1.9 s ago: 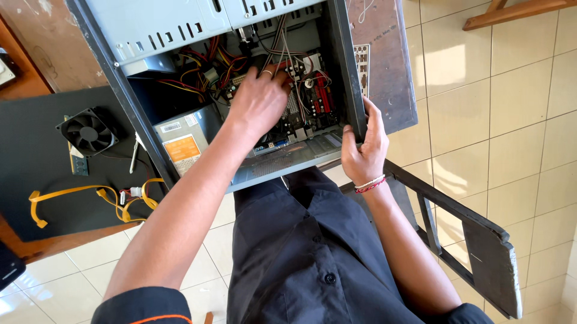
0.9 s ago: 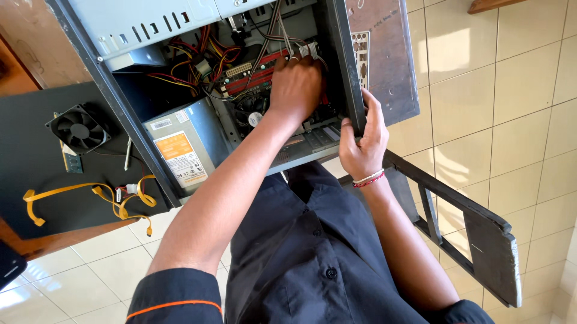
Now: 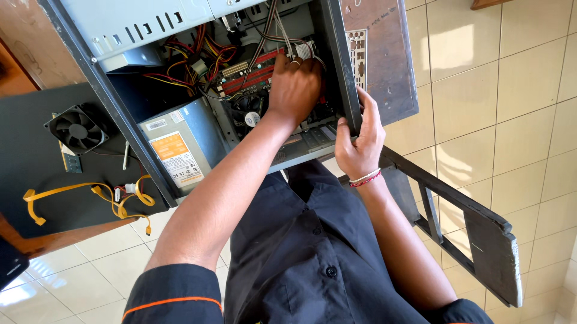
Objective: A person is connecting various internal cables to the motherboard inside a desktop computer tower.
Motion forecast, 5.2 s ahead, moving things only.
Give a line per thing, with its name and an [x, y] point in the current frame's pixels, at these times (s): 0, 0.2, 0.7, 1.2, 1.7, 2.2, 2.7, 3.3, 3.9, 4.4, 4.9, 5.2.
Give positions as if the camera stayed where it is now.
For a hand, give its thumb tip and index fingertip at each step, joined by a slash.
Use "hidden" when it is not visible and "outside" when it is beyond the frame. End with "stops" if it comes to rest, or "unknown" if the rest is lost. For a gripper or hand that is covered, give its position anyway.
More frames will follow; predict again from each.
motherboard with red slots and CPU fan: [269, 101] [269, 100] [267, 99] [268, 99] [278, 116] [267, 101] stops
bundle of multicolored power cables: [197, 66] [197, 66] [197, 66] [197, 66] [197, 66] [197, 66] [197, 66] [197, 66] [195, 56] [214, 51] [207, 51] [209, 57]
left hand: [317, 71]/[314, 75] [315, 70]/[316, 72] [316, 75]/[314, 77] [326, 80]/[324, 79] [293, 57]/[293, 54] [305, 105]/[296, 105] [301, 84]/[273, 44] [301, 90]/[293, 47] [227, 88]/[231, 92] [207, 69]/[204, 67] [199, 52]/[195, 46] [195, 78]/[199, 57]

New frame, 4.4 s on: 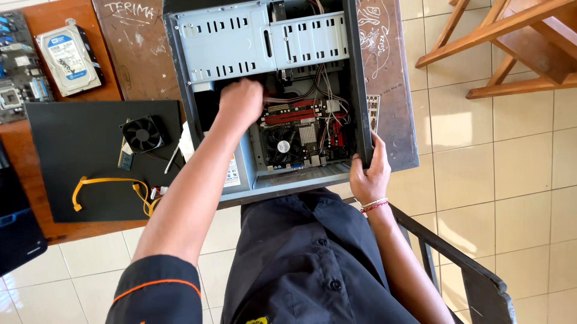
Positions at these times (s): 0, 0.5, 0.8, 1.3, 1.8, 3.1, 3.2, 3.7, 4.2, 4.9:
motherboard with red slots and CPU fan: [302, 134] [302, 134] [302, 134] [295, 136] [294, 135] [294, 137] [293, 137] [295, 139] [296, 138] [289, 138]
bundle of multicolored power cables: [261, 94] [256, 92] [260, 95] [242, 99] [242, 99] [268, 96] [268, 94] [268, 95] [265, 93] [244, 101]
left hand: [255, 104]/[253, 102] [253, 91]/[250, 87] [250, 106]/[255, 93] [175, 139]/[185, 131] [174, 157]/[180, 146] [252, 99]/[255, 101] [251, 98]/[254, 101] [252, 99]/[255, 101] [248, 96]/[251, 98] [209, 101]/[215, 91]
right hand: [359, 156]/[370, 131] [357, 158]/[368, 133] [354, 155]/[367, 134] [279, 131]/[272, 117] [262, 121]/[269, 105] [279, 123]/[270, 107] [278, 124]/[270, 108] [270, 123]/[276, 110] [268, 119]/[269, 112] [255, 113]/[278, 122]

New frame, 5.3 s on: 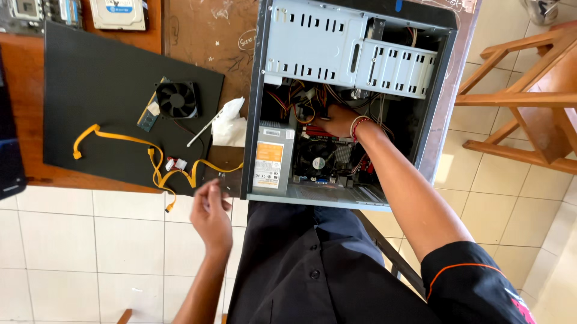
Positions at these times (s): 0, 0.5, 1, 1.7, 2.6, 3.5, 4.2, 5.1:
left hand: [213, 189]/[220, 183] [274, 217]/[279, 211] [272, 216]/[278, 211] [267, 217]/[274, 212] [260, 209]/[269, 211] [256, 203]/[262, 204] [250, 206]/[256, 205] [245, 207]/[253, 208]
right hand: [313, 121]/[332, 133] [308, 124]/[328, 133] [307, 120]/[313, 119] [314, 118]/[311, 110] [306, 119]/[298, 109] [303, 120]/[312, 121] [309, 118]/[312, 111] [322, 119]/[318, 111]

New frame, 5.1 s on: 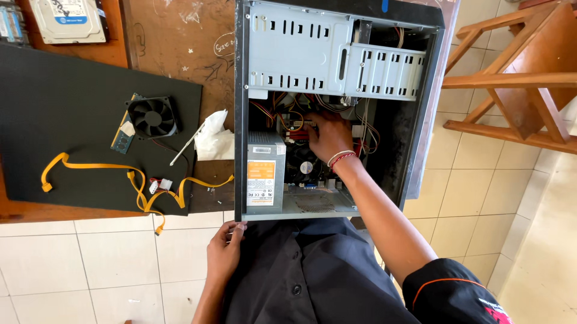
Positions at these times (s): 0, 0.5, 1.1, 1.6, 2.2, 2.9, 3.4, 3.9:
right hand: [309, 126]/[304, 118] [299, 147]/[306, 116] [304, 190]/[299, 135] [309, 187]/[299, 147] [308, 188]/[298, 147] [292, 187]/[296, 143] [286, 160]/[289, 133] [286, 163]/[291, 132]

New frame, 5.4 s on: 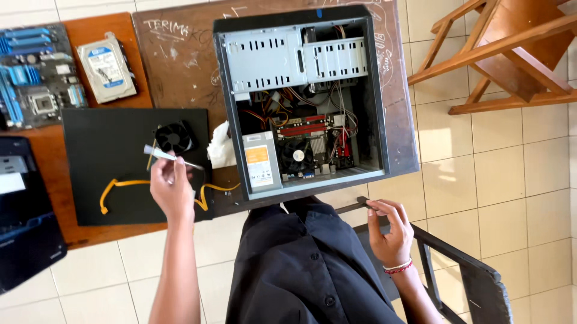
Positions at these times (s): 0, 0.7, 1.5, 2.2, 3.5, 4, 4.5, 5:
slim silver screwdriver: [173, 158] [273, 185] [281, 128] [273, 117] [203, 159] [195, 158] [191, 153] [192, 150]
left hand: [177, 161]/[173, 156] [277, 186]/[273, 184] [270, 132]/[273, 132] [271, 128]/[271, 119] [200, 169]/[199, 165] [195, 164]/[192, 164] stops
right hand: [373, 210]/[369, 203] [303, 168]/[303, 164] [315, 128]/[307, 125] [298, 121]/[288, 94] [319, 156]/[314, 152] [319, 154]/[314, 151] [317, 151]/[313, 148] [314, 149]/[310, 150]

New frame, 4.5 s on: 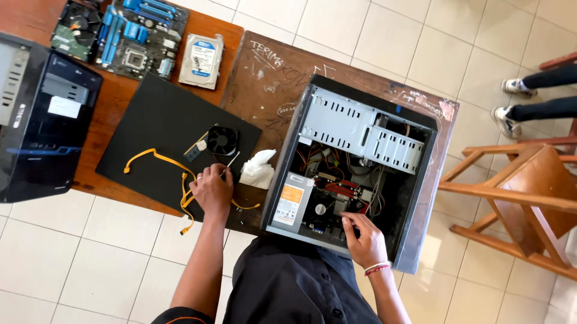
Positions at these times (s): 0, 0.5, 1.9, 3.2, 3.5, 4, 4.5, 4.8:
slim silver screwdriver: [230, 163] [231, 160] [326, 169] [325, 172] [328, 174] [317, 172] [317, 173] [322, 171]
left hand: [226, 169]/[223, 170] [227, 170]/[225, 167] [318, 170]/[310, 174] [317, 165]/[317, 167] [322, 167]/[320, 169] [310, 165]/[307, 168] [313, 164]/[307, 169] [321, 166]/[315, 168]
right hand: [345, 220]/[340, 214] [343, 217]/[338, 216] [333, 184]/[334, 174] [338, 184]/[335, 175] stops

